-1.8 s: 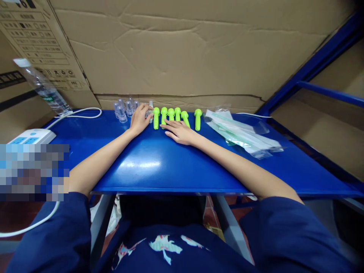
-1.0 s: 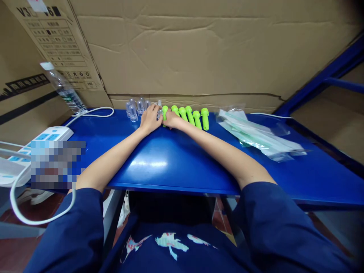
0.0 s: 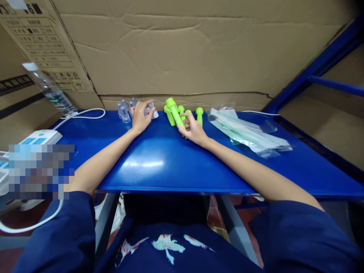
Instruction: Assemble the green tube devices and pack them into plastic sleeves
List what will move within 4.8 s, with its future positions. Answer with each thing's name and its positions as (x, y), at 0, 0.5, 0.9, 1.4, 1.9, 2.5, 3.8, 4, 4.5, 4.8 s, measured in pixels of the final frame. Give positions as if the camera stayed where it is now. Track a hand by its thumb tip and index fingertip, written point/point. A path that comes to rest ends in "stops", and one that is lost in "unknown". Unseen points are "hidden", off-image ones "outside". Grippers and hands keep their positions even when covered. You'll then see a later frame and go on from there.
green tube handle: (176, 114) (168, 126) (169, 125) (168, 125) (168, 125) (166, 125) (166, 123) (168, 123) (168, 127) (166, 126)
white and clear light insert: (150, 111) (150, 108) (153, 109) (155, 108) (158, 107) (159, 105) (164, 99) (166, 98) (165, 111) (163, 113)
left hand: (156, 107)/(153, 102) (147, 101)/(145, 99) (149, 100)/(149, 99) (154, 103)/(153, 97) (156, 105)/(155, 98) (158, 104)/(160, 96) (161, 100)/(165, 92) (160, 101)/(163, 94) (149, 101)/(149, 100) (149, 106)/(149, 106)
right hand: (178, 126)/(177, 117) (173, 136)/(169, 127) stops

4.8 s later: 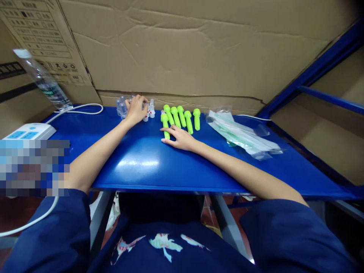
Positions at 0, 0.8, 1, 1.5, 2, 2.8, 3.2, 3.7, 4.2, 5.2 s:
green tube handle: (169, 115) (167, 111) (168, 111) (172, 112) (179, 111) (179, 114) (178, 117) (173, 128) (172, 132) (171, 119)
white and clear light insert: hidden (146, 113) (147, 112) (148, 107) (153, 107) (156, 112) (155, 111) (163, 109) (166, 119) (166, 107)
left hand: (148, 105)/(148, 105) (149, 110)/(150, 110) (148, 117)/(151, 114) (153, 111)/(151, 106) (153, 104)/(151, 105) (160, 112)/(159, 109) (158, 110)/(157, 107) (164, 109)/(163, 106) (167, 121)/(168, 116) (150, 111)/(153, 103)
right hand: (161, 141)/(159, 130) (161, 121)/(160, 116) (168, 120)/(168, 115) (176, 115)/(174, 112) (189, 114)/(184, 112) (187, 120)/(184, 115) (183, 124)/(182, 121) (165, 148)/(166, 138) (165, 148)/(167, 138) (171, 133)/(168, 129)

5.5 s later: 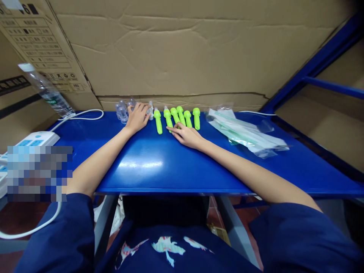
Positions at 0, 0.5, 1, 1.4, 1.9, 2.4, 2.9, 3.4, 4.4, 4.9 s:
green tube handle: (175, 117) (177, 121) (179, 126) (180, 124) (179, 123) (177, 120) (178, 119) (178, 122) (171, 128) (169, 128)
left hand: (150, 114)/(152, 107) (150, 114)/(151, 107) (151, 115)/(151, 109) (152, 115)/(150, 109) (153, 117)/(151, 112) (156, 107)/(154, 108) (162, 116)/(157, 116) (165, 120)/(161, 118) (157, 112)/(152, 105) (161, 118)/(163, 111)
right hand: (173, 133)/(167, 128) (176, 128)/(174, 131) (180, 131)/(181, 122) (180, 129)/(180, 119) (178, 129)/(177, 119) (179, 126)/(176, 118) (184, 123)/(177, 114) (181, 126)/(180, 120) (171, 141)/(163, 126) (166, 148)/(158, 134)

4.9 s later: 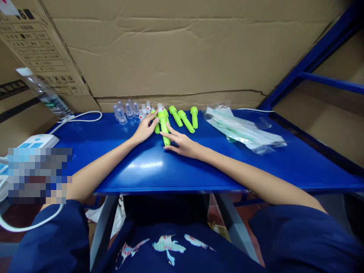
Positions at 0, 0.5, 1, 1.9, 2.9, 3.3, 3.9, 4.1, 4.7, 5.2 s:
green tube handle: (165, 127) (173, 123) (174, 121) (177, 120) stops
green tube handle: (176, 116) (176, 116) (176, 116) (184, 123) (171, 125) (173, 124) (173, 121) (173, 121) (175, 123) (171, 131)
white and clear light insert: (160, 107) (171, 105) (170, 108) (173, 107) stops
white and clear light insert: hidden hidden hidden (143, 115) (151, 117) (154, 118) (155, 119) (156, 120) (155, 118) (158, 113)
left hand: (159, 118)/(161, 111) (146, 117)/(146, 104) (145, 117)/(145, 110) (145, 117)/(145, 113) (151, 109)/(148, 116) (157, 112)/(150, 116) (160, 118)/(155, 117) (161, 120)/(157, 119) (165, 124)/(158, 115) (161, 117)/(152, 111)
right hand: (164, 148)/(156, 134) (169, 137)/(165, 126) (173, 132)/(172, 125) (182, 127)/(183, 122) (175, 131)/(172, 123) (177, 130)/(173, 121) (181, 126)/(176, 120) (182, 125)/(177, 120) (178, 128)/(176, 119) (168, 141)/(161, 131)

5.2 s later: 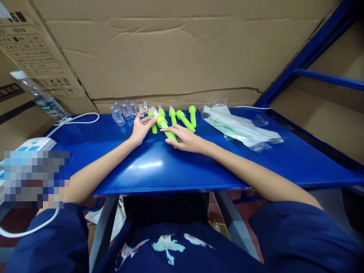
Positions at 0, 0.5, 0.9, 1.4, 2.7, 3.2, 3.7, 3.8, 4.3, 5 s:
green tube handle: (168, 130) (167, 127) (182, 113) (188, 118) (189, 122) stops
green tube handle: (193, 117) (193, 117) (193, 117) (193, 117) (195, 113) (198, 120) (198, 120) (198, 120) (200, 120) (200, 115)
white and clear light insert: (155, 113) (162, 104) (180, 94) (184, 103) (183, 107) stops
white and clear light insert: hidden (141, 110) (141, 110) (141, 110) (141, 110) hidden hidden hidden (143, 118) (142, 112)
left hand: (158, 117)/(149, 112) (162, 119)/(163, 114) (154, 119)/(157, 115) (152, 119)/(155, 118) (142, 117)/(141, 109) (147, 120)/(148, 113) (146, 118)/(148, 112) (146, 118)/(148, 113) (144, 121)/(147, 116) (145, 115)/(143, 111)
right hand: (166, 141)/(158, 131) (164, 147)/(160, 125) (176, 129)/(176, 111) (186, 124)/(183, 113) (194, 117)/(194, 114) (198, 120)/(199, 118) (198, 125)/(201, 120) (197, 126)/(201, 121) (197, 126)/(203, 124) (198, 119)/(202, 119)

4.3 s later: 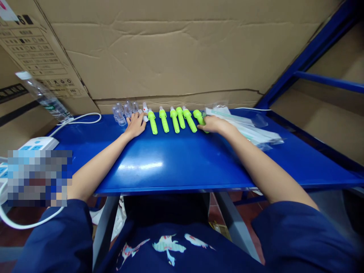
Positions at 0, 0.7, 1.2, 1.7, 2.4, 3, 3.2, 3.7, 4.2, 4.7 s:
green tube handle: (201, 121) (201, 116) (183, 114) (180, 116) (180, 120) (180, 116) (185, 109) (198, 110) (198, 119) (198, 120)
white and clear light insert: (145, 118) (143, 112) (148, 114) (160, 118) (160, 122) (162, 108) (172, 93) (197, 89) (195, 105) (193, 108)
left hand: (145, 121)/(148, 116) (146, 115)/(145, 112) (153, 117)/(149, 110) (159, 122)/(158, 116) (161, 125)/(161, 119) (160, 121)/(158, 105) (160, 121)/(153, 101) (157, 119)/(153, 106) (156, 119)/(154, 110) (155, 120)/(155, 113)
right hand: (198, 127)/(204, 125) (198, 120)/(203, 120) (188, 120)/(187, 112) (187, 120)/(183, 114) (185, 123)/(182, 116) (184, 119)/(181, 118) (185, 115)/(184, 114) (194, 115)/(197, 118) (195, 122)/(201, 127) (194, 122)/(201, 127)

